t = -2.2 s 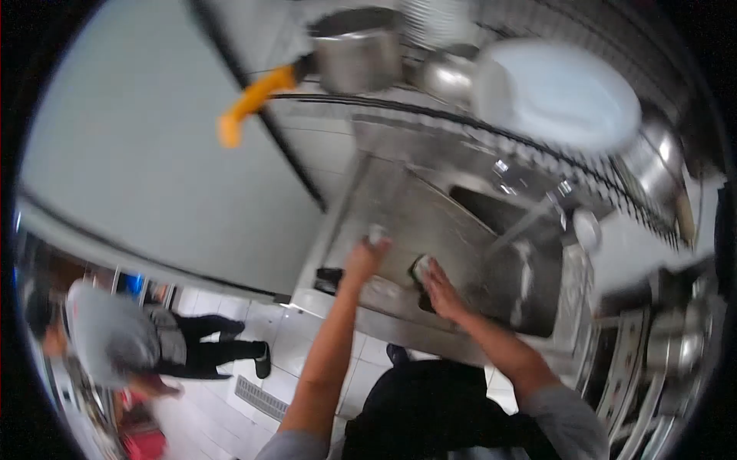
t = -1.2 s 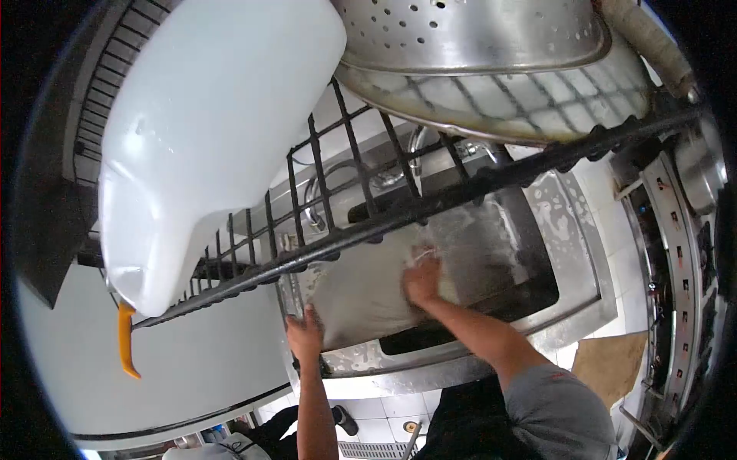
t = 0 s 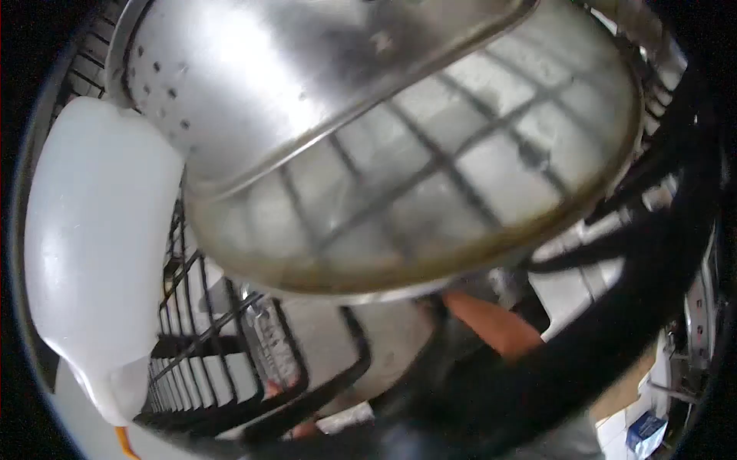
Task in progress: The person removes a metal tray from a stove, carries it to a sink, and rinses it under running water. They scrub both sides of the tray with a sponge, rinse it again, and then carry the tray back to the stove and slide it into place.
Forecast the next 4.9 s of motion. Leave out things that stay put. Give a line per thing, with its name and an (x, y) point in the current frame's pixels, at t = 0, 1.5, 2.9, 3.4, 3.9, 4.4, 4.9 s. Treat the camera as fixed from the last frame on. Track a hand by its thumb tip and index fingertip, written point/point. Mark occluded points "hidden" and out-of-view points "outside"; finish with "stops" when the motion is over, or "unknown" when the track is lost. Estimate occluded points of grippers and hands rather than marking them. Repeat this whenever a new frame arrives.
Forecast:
rectangular metal tray: (374, 339) (339, 357) (346, 357) (345, 362) (344, 364) (336, 364) (332, 366)
pale blue sponge: hidden (365, 370) (430, 321) (413, 358) (453, 320) (373, 363) (354, 338)
left hand: (296, 378)/(269, 382) (255, 435)/(258, 442) (268, 429)/(276, 436) (268, 427)/(277, 436) (267, 425)/(275, 433) stops
right hand: (405, 290)/(398, 269) (379, 375)/(364, 366) (444, 330)/(429, 315) (428, 359)/(414, 352) (462, 331)/(448, 323) (390, 367)/(380, 357) (364, 344)/(367, 332)

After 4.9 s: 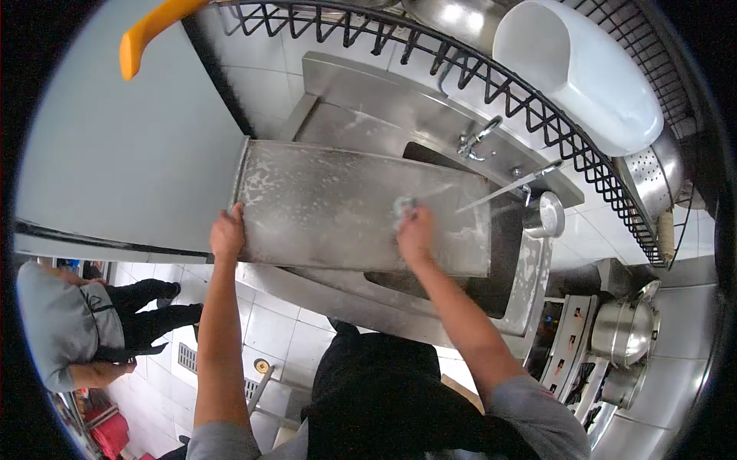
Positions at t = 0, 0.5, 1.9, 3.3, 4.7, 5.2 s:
rectangular metal tray: (366, 209) (368, 208) (380, 210) (437, 236) (575, 283) (537, 287)
pale blue sponge: (404, 208) (390, 195) (471, 235) hidden hidden hidden
left hand: (241, 203)/(228, 216) (239, 201)/(228, 216) (245, 202)/(232, 214) (290, 187)/(266, 195) (448, 222)/(437, 229) (441, 218)/(420, 219)
right hand: (410, 219)/(417, 214) (406, 212)/(404, 197) (470, 247)/(470, 233) (533, 278)/(527, 283) (652, 343)/(645, 346) (604, 338)/(599, 343)

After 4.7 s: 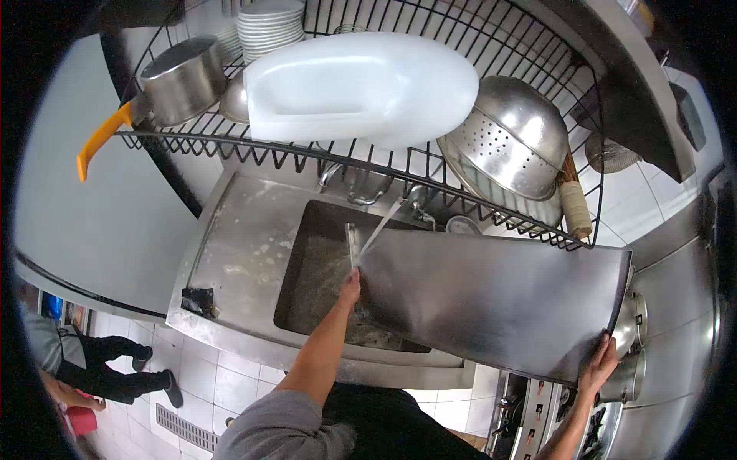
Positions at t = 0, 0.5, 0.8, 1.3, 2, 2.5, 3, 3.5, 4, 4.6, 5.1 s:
rectangular metal tray: (489, 299) (451, 313) (411, 303) (347, 290) (282, 270) (269, 255) (275, 255) (320, 280) (414, 301) (495, 318) (496, 365)
left hand: (356, 267)/(353, 277) (336, 264)/(322, 268) (292, 253)/(276, 253) (217, 245)/(205, 246) (149, 247)/(141, 249) (138, 244)/(135, 253) (142, 244)/(140, 258) (182, 249)/(173, 259) (278, 247)/(274, 252) (372, 253)/(360, 267) (378, 256)/(386, 259)
right hand: (608, 335)/(602, 341) (560, 346)/(558, 352) (523, 334)/(522, 342) (470, 319)/(470, 321) (402, 281)/(402, 286) (385, 263)/(382, 265) (395, 265)/(389, 271) (443, 295)/(441, 298) (529, 337)/(530, 335) (591, 370)/(591, 365) (569, 440)/(573, 435)

